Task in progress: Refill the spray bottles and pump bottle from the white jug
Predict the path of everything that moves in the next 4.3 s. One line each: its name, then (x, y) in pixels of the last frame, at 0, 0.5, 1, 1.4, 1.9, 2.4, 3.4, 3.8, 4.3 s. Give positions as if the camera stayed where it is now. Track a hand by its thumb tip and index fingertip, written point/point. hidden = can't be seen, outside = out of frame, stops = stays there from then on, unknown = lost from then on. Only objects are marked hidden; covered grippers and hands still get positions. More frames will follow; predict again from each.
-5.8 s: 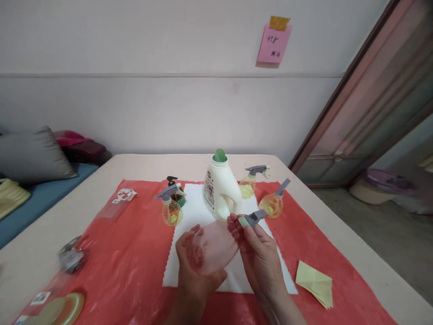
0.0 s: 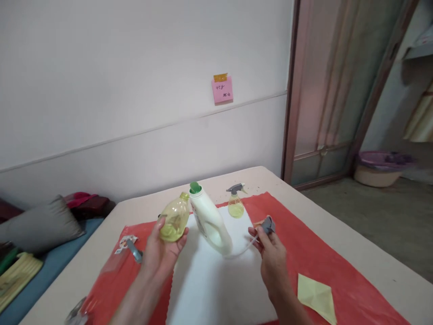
smooth round yellow bottle: (175, 218) (177, 202) (174, 198) (173, 197) (173, 194) (172, 192) (171, 188) stops
left hand: (169, 220)/(173, 213) (174, 199)/(175, 197) (174, 193)/(170, 194) (176, 191)/(171, 192) (178, 187)/(167, 190) (177, 185)/(166, 187) unknown

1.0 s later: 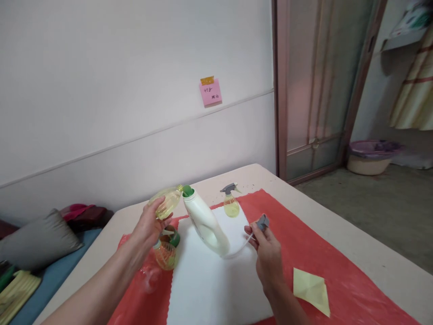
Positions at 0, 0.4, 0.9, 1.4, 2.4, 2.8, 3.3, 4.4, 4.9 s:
smooth round yellow bottle: (166, 203) (165, 202) (164, 199) (163, 197) (161, 193) (161, 192) (160, 190) (162, 184) (169, 180)

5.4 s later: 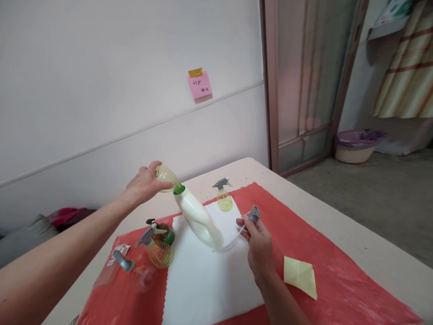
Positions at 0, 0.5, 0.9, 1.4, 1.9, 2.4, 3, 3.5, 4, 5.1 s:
smooth round yellow bottle: (166, 178) (160, 234) (191, 272) (198, 271) (196, 272) (198, 276) (191, 274) (197, 268) (203, 273) (205, 274)
grey spray head with peach trigger: (254, 214) (251, 215) (244, 216) (246, 218) (204, 238) (204, 240) (207, 240) (212, 234) (212, 232) (211, 240)
left hand: (174, 184)/(162, 164) (158, 231)/(159, 220) (184, 269)/(193, 263) (188, 274)/(190, 262) (184, 272)/(187, 262) (180, 276)/(186, 266) (186, 289)/(172, 267) (175, 280)/(177, 258) (195, 302)/(183, 267) (203, 303)/(189, 265)
right hand: (246, 215)/(244, 215) (243, 215)/(242, 216) (240, 217)/(239, 220) (242, 216)/(242, 219) (200, 254)/(201, 245) (200, 256)/(202, 247) (200, 252)/(204, 243) (206, 246)/(209, 239) (207, 245)/(210, 241) (203, 256)/(207, 247)

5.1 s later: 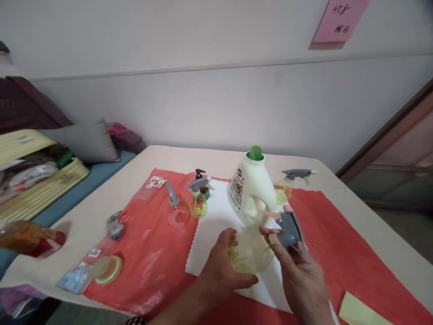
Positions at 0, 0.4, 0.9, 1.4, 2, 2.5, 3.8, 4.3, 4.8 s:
smooth round yellow bottle: (251, 251) (246, 252) (218, 235) (207, 233) (193, 231) stops
grey spray head with peach trigger: (290, 230) (274, 239) (220, 225) (204, 219) (185, 211) stops
ribbed yellow bottle: (282, 191) (282, 191) (282, 191) (282, 191) (282, 191) (282, 193) (256, 252) (260, 273) (233, 243)
grey spray head with pale green trigger: (297, 174) (297, 174) (297, 174) (297, 174) (297, 174) (295, 174) (326, 240) (333, 239) (403, 243)
left hand: (258, 282)/(237, 233) (251, 279)/(236, 235) (223, 238)/(222, 232) unknown
right hand: (272, 241)/(270, 231) (258, 246)/(258, 232) (235, 254)/(233, 237) (253, 242)/(253, 231) (302, 216)/(296, 212) (285, 172)/(287, 177) (300, 239)/(289, 229) (329, 248)/(305, 232) (393, 236)/(355, 226)

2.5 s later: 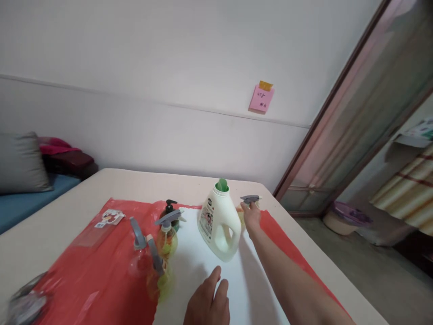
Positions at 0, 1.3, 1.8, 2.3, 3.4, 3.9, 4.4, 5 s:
ribbed yellow bottle: (243, 218) (232, 286) (237, 309) (210, 281) (210, 188) (211, 184) (211, 179) (217, 175)
grey spray head with pale green trigger: (250, 200) (279, 259) (285, 257) (318, 249) (308, 248) stops
left hand: (216, 293)/(226, 282) (235, 310)/(210, 266) (219, 284)/(247, 307) (201, 272)/(218, 280) (213, 183)/(201, 184) (221, 180)/(201, 172) (222, 178)/(200, 165) (231, 174)/(207, 159)
right hand: (244, 199)/(245, 203) (263, 263)/(254, 254) (281, 266)/(265, 255) (309, 245)/(291, 241) (299, 240)/(278, 241) (304, 242)/(278, 241) stops

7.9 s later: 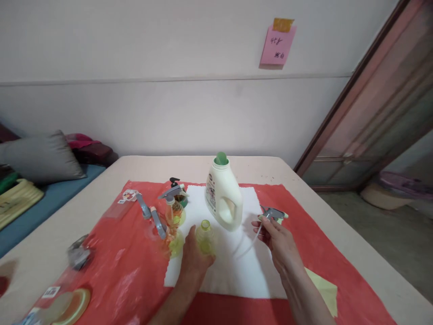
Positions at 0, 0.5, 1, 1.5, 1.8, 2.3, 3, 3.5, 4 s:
ribbed yellow bottle: (206, 239) (199, 235) stops
grey spray head with pale green trigger: (273, 215) (263, 218) (251, 229) stops
white jug with green spout: (223, 193) (223, 193) (223, 193) (223, 193) (223, 195) (220, 201) (223, 207) (218, 219) (218, 219)
left hand: (212, 254)/(198, 225) (204, 241)/(192, 221) (206, 243)/(187, 219) (214, 263)/(210, 242) (225, 276)/(230, 262) (222, 273)/(227, 261) (219, 266)/(226, 260) outside outside
right hand: (261, 216)/(258, 219) (255, 219)/(252, 225) (244, 233)/(252, 236) (245, 220)/(250, 220) (235, 217)/(238, 206) (224, 225)/(227, 222) (223, 243)/(227, 244) unknown

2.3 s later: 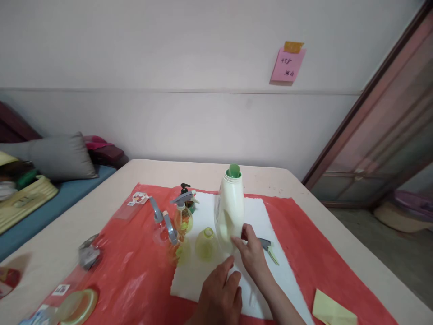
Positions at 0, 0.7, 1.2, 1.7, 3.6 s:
white jug with green spout: (230, 209) (233, 216) (229, 228) stops
left hand: (234, 285)/(239, 273) (231, 277)/(238, 272) outside outside outside
right hand: (234, 235)/(237, 231) (234, 254)/(237, 255) unknown

